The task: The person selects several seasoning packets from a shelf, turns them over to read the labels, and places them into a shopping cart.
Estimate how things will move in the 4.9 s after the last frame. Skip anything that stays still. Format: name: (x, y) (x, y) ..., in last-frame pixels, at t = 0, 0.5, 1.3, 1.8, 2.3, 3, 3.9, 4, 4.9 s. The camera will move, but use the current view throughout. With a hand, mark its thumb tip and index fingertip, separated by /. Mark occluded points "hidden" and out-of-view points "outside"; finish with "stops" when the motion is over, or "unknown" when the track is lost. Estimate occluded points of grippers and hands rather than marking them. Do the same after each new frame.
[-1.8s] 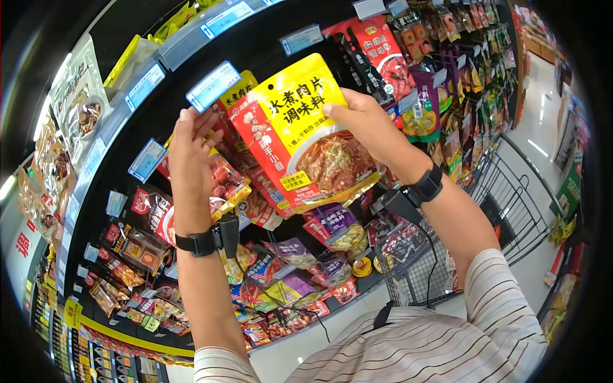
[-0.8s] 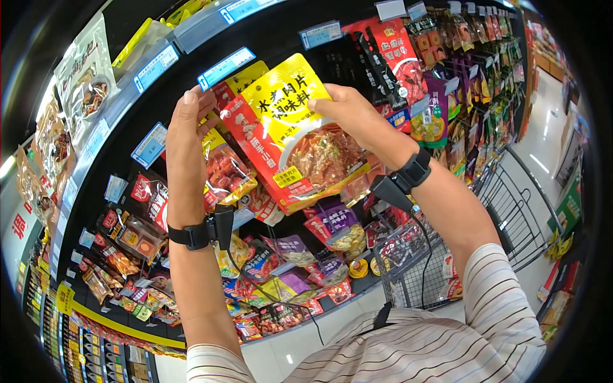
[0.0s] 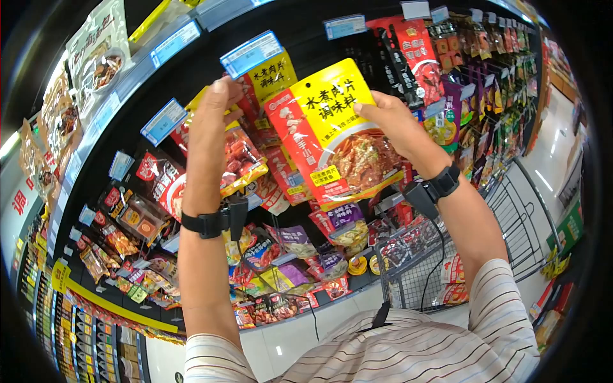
yellow and red boiled pork seasoning packet: (335, 136) (344, 158) (344, 170) (363, 180) (357, 177) (347, 180) (344, 178) (336, 176) (322, 149)
yellow and red braising sauce packet: (235, 151) (235, 151) (212, 131) (221, 151) (218, 153) (209, 143) (211, 145) (207, 143) (217, 150)
left hand: (216, 84)/(233, 82) (258, 134)/(263, 127) (258, 129)/(252, 119) (236, 132)/(229, 133) (229, 135)/(223, 137) (237, 131)/(231, 124) (229, 128)/(220, 128) (224, 126)/(215, 126) (224, 125)/(224, 114)
right hand: (356, 106)/(347, 103) (372, 126)/(361, 122) (371, 145)/(361, 140) (392, 162)/(381, 157) (385, 162)/(376, 158) (376, 162)/(367, 160) (372, 165)/(362, 162) (363, 162)/(354, 160) (354, 131)/(345, 126)

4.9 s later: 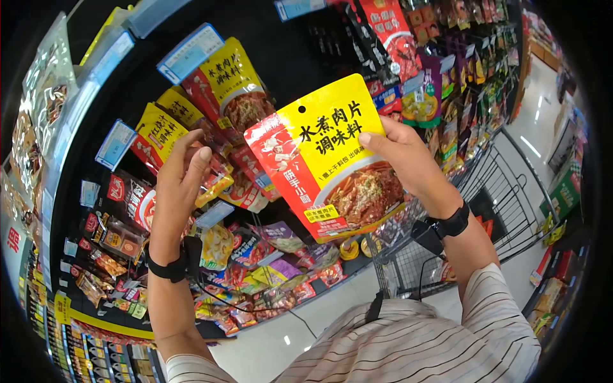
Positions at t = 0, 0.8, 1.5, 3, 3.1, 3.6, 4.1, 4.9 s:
yellow and red boiled pork seasoning packet: (328, 160) (289, 129) (277, 113) hidden hidden (394, 269) (401, 263) (416, 227)
blue hinged price tag: (191, 53) (195, 42) (206, 40) hidden hidden hidden hidden hidden
left hand: (206, 150)/(202, 133) (147, 82)/(186, 74) (155, 77)/(189, 82) (338, 263)/(345, 260) (346, 268)/(351, 267) (365, 273)/(365, 276) (361, 275)/(362, 278) (367, 237)/(362, 220)
right hand: (364, 136)/(351, 128) (307, 83)/(294, 77) (283, 67)/(273, 67) (395, 158)/(390, 166) (413, 167)/(406, 171) (389, 268)/(395, 267) (403, 268)/(405, 270) (431, 221)/(425, 221)

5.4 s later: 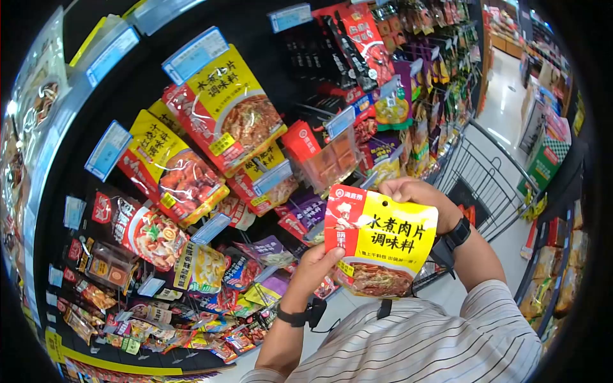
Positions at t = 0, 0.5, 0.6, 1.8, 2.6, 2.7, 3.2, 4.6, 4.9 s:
yellow and red boiled pork seasoning packet: (378, 241) (298, 197) (306, 191) (253, 119) (244, 126) (242, 125) (235, 109) (234, 122) (234, 122)
left hand: (338, 248)/(344, 242) (267, 225)/(270, 210) (261, 214)/(254, 192) (155, 68)/(182, 73) (160, 76)/(181, 85) (162, 77)/(181, 86) (184, 133)/(205, 130) (311, 287)/(318, 276) (343, 287)/(349, 279)
right hand: (394, 193)/(395, 202) (333, 202)/(318, 195) (341, 192)/(327, 186) (291, 108)/(276, 112) (269, 108)/(258, 113) (266, 107)/(257, 113) (252, 99)/(250, 105) (311, 134)/(310, 114) (380, 167)/(376, 158)

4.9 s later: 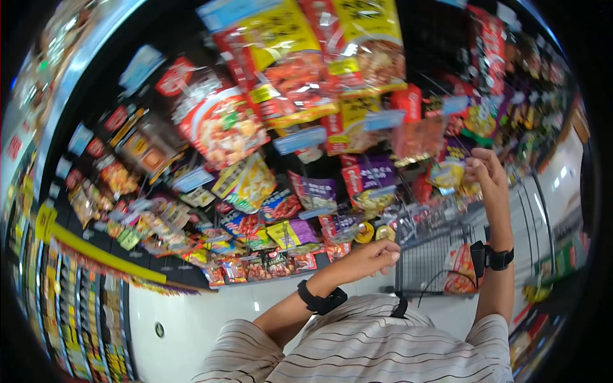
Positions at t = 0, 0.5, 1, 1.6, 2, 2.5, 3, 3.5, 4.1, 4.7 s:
orange tomato fish seasoning pouch: (460, 260) (460, 260) (460, 260) (462, 261) (464, 253) (483, 234) (456, 232) (405, 235) (370, 231) (364, 227)
left hand: (396, 257)/(398, 252) (419, 260)/(419, 261) (461, 255)/(454, 260) (468, 252)/(459, 258) (467, 255)/(459, 260) (457, 233)/(452, 232) (454, 212)/(447, 199) (394, 216)/(402, 212) (356, 202)/(371, 199) (339, 195)/(352, 192)
right hand: (476, 160)/(473, 151) (516, 241)/(513, 240) (494, 265)/(492, 265) (478, 268)/(477, 273) (481, 254)/(478, 254) (512, 226)/(512, 231) (508, 203)/(507, 208) (467, 191)/(467, 197) (424, 219)/(408, 226) (419, 213)/(404, 220)

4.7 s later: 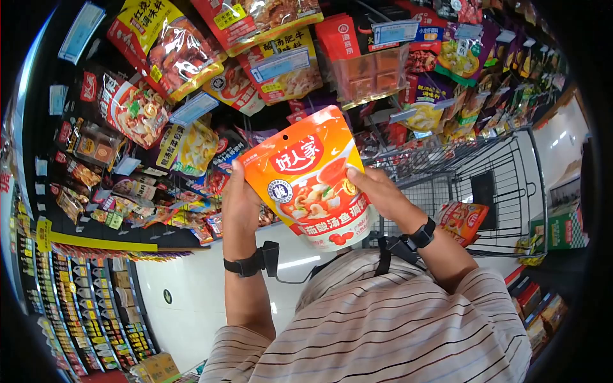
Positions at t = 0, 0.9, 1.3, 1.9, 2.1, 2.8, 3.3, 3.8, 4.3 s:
orange tomato fish seasoning pouch: (308, 180) (278, 152) (261, 140) (250, 134) (246, 133) (248, 128) (242, 113) (238, 99) (240, 99)
blue hinged price tag: (194, 108) (194, 113) (183, 113) (175, 113) (175, 114) (181, 119) (188, 119) (207, 100) (207, 100)
left hand: (235, 161)/(259, 152) (169, 127)/(186, 120) (152, 126)/(180, 120) (149, 123)/(181, 117) (151, 122)/(184, 117) (153, 125)/(185, 114) (173, 127)/(205, 121) (193, 145)/(221, 141) (271, 168)/(293, 174)
right hand: (352, 170)/(338, 177) (313, 147)/(303, 155) (289, 136)/(282, 150) (273, 125)/(264, 137) (268, 124)/(262, 138) (258, 110)/(253, 127) (248, 97)/(245, 96) (249, 82)/(251, 86) (347, 150)/(339, 157)

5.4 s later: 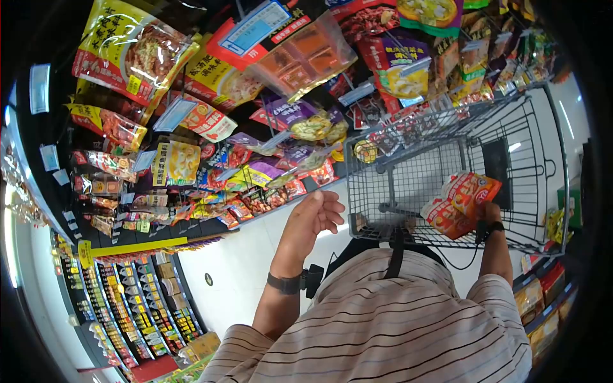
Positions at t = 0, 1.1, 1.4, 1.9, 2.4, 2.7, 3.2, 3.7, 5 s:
orange tomato fish seasoning pouch: (469, 194) (460, 183) (353, 237) (228, 239) (204, 206) (211, 197) (217, 172) (193, 167) (198, 138)
blue hinged price tag: (174, 115) (174, 115) (174, 115) (174, 115) (174, 115) (174, 115) (163, 142) (143, 149) (165, 140)
left hand: (315, 192)/(335, 198) (296, 206)/(314, 208) (280, 208)/(289, 184) (209, 238)/(216, 213) (165, 208)/(175, 201) (168, 199)/(180, 188) (129, 187)/(141, 176) (119, 186)/(135, 176) (135, 181)/(150, 170)
right hand: (480, 200)/(481, 204) (476, 181)/(473, 184) (363, 260)/(374, 254) (204, 255)/(213, 250) (192, 216)/(206, 175) (215, 199)/(219, 189) (220, 179)/(224, 173) (192, 169)/(198, 167) (183, 123)/(189, 123)

